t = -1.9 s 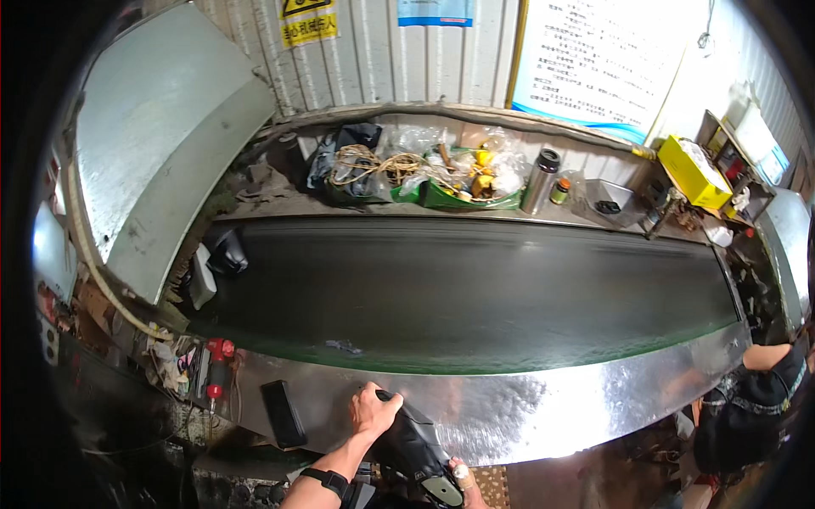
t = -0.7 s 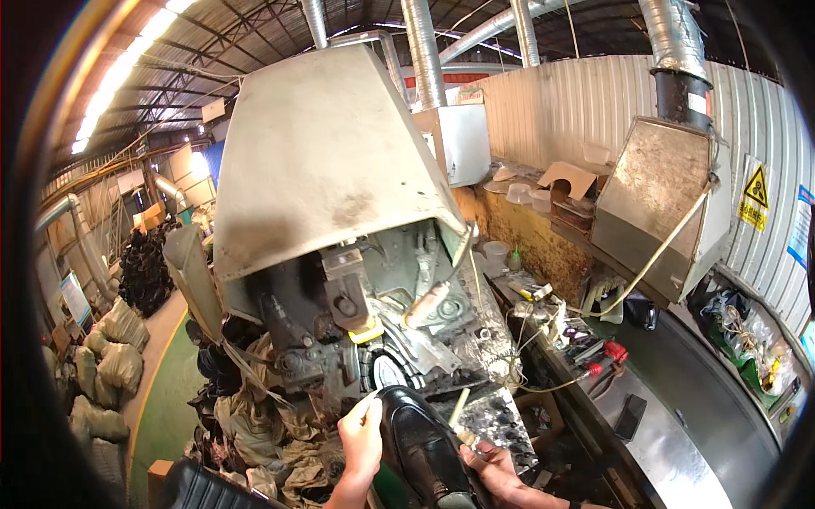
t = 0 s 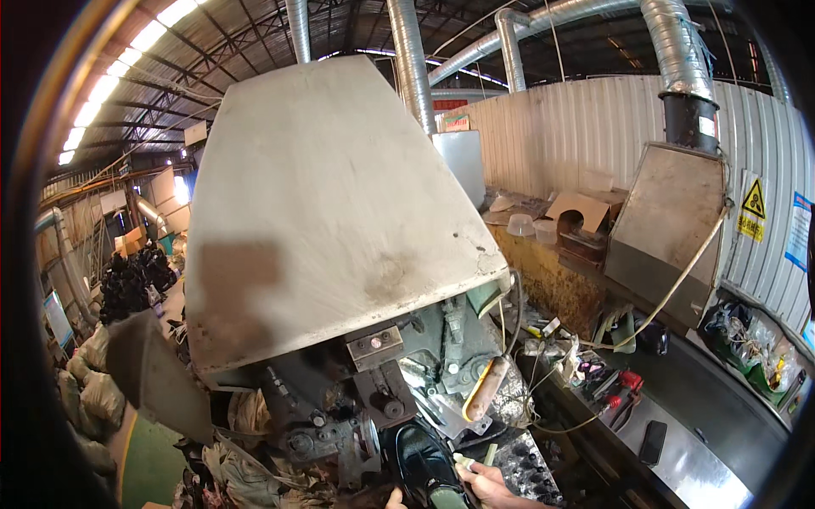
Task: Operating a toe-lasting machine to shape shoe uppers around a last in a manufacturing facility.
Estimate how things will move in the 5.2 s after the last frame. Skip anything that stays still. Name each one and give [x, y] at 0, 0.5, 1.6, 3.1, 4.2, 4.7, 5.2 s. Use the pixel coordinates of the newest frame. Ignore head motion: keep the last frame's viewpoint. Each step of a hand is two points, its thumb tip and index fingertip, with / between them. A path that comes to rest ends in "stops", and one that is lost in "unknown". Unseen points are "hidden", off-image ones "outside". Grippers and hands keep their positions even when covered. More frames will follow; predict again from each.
black leather shoe on a green last: [424, 466] [431, 471] [434, 471] [434, 471] [440, 474] stops
left hand: [400, 486]/[414, 482] [405, 488]/[420, 481] outside outside [471, 502]/[426, 481] [480, 498]/[430, 483] [481, 496]/[429, 482]
right hand: [458, 469]/[453, 459] [458, 469]/[453, 460] [547, 460]/[551, 455] [528, 480]/[528, 469] [509, 490]/[508, 480] stops

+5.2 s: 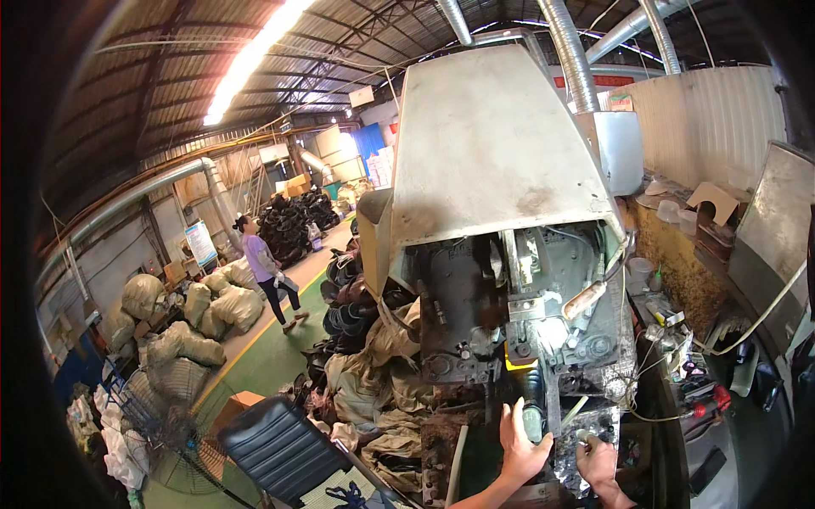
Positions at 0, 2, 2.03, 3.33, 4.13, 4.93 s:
black leather shoe on a green last: [531, 397] [514, 431] [506, 435] hidden hidden hidden
left hand: [552, 434]/[519, 402] [464, 421]/[471, 410] [459, 418]/[469, 407] [677, 508]/[672, 506] [753, 433]/[757, 425] [750, 419]/[750, 384]
right hand: [581, 447]/[583, 438] [532, 474]/[568, 438] [534, 488]/[573, 448] unknown

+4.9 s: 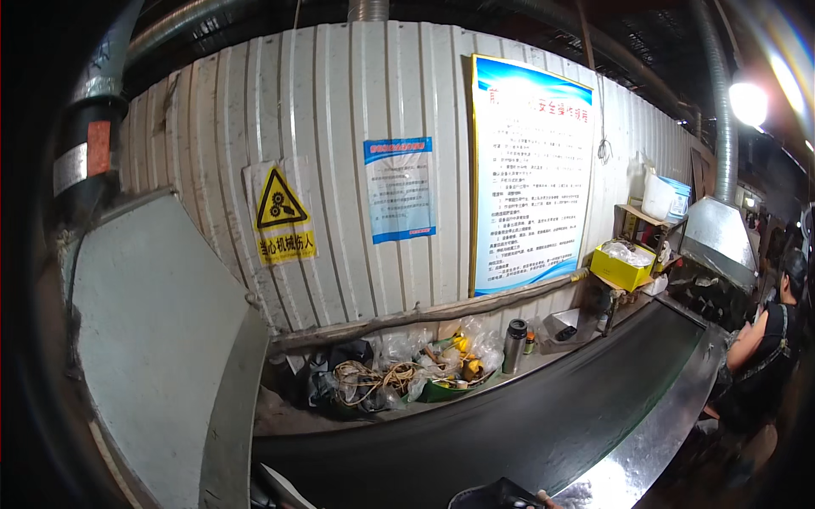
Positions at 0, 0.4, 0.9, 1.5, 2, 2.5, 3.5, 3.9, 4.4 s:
black leather shoe upper: [497, 496] outside outside outside outside outside hidden hidden hidden
pale green shoe last: [283, 489] outside outside hidden hidden hidden hidden hidden hidden
left hand: outside/[281, 502] outside outside outside outside outside unknown
right hand: [515, 506]/[511, 496] outside/[570, 502] [603, 506]/[590, 500] outside outside outside unknown

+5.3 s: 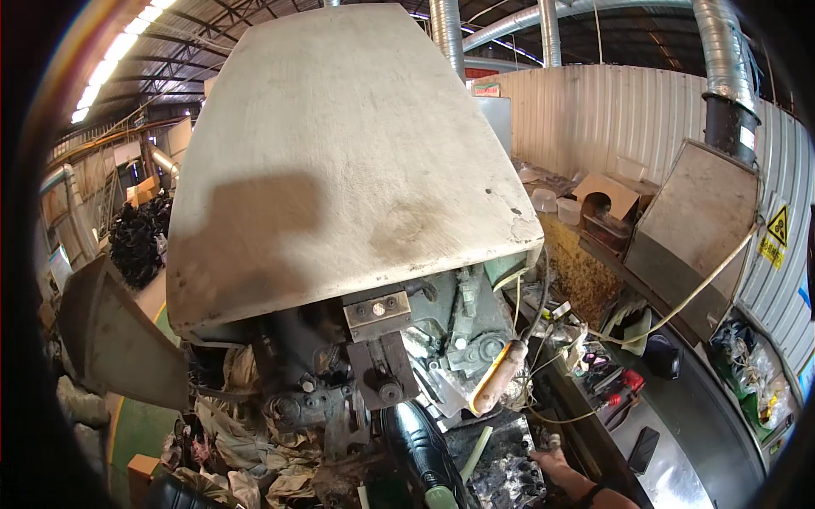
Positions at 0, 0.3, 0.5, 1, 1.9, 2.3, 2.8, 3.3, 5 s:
black leather shoe upper: [418, 450] [418, 450] [418, 450] [418, 450] [415, 452] [426, 459] [426, 459] [426, 459] outside
pale green shoe last: [439, 499] [439, 499] [439, 499] [439, 499] [418, 489] [418, 499] [418, 499] [418, 499] hidden
left hand: outside outside outside [371, 499]/[362, 487] [443, 490]/[393, 468] [383, 490]/[377, 476] [388, 494]/[386, 492] [373, 482]/[365, 470] [415, 507]/[404, 473]
right hand: [531, 453]/[551, 445] [532, 459]/[551, 445] [542, 461]/[555, 448] [496, 473]/[497, 458] [490, 470]/[487, 462] [485, 470]/[486, 465] [486, 469]/[486, 463] [491, 467]/[489, 462] outside

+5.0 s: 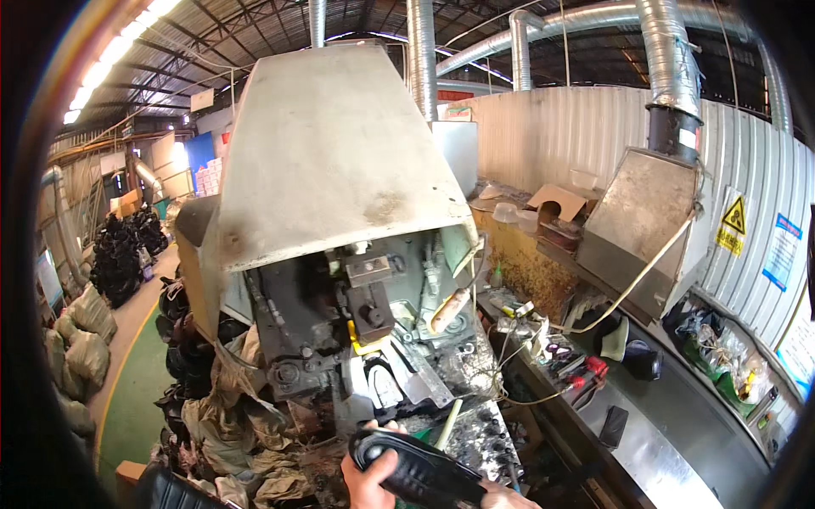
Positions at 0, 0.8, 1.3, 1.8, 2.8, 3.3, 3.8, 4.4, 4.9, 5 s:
black leather shoe upper: [418, 471] [705, 486] hidden hidden hidden hidden hidden hidden hidden hidden
black leather shoe upper: [643, 359] [643, 359] [643, 359] [643, 359] [686, 490] [672, 495] [624, 501] [607, 501] stops
pale green shoe last: [614, 340] [614, 340] [614, 340] [614, 340] [651, 400] [672, 441] [666, 449] [656, 479] [644, 507] [632, 508]
left hand: [390, 450]/[380, 424] [583, 459]/[578, 456] [597, 445]/[590, 444] [642, 395]/[630, 374] [637, 371]/[642, 351] [652, 483]/[672, 474] [662, 451]/[655, 462] [655, 447]/[647, 451] [651, 455]/[638, 455] [649, 450]/[637, 450]
right hand: outside/[484, 497] outside outside [662, 503]/[659, 497] [715, 479]/[711, 485] outside/[692, 507] outside/[667, 503] outside/[669, 497] outside outside/[662, 502]

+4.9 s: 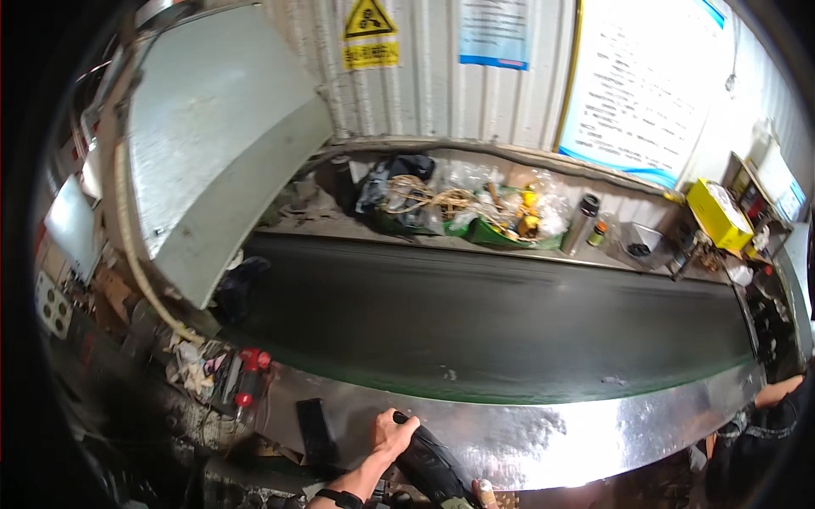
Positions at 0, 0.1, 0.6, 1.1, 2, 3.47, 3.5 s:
black leather shoe upper: [433, 466] [417, 474] outside outside outside hidden hidden
pale green shoe last: [455, 504] outside outside outside hidden hidden hidden
left hand: [417, 421]/[404, 422] [400, 429]/[389, 430] outside unknown
right hand: outside/[482, 486] outside/[480, 484] outside outside outside [250, 490]/[256, 482] [244, 493]/[249, 483]

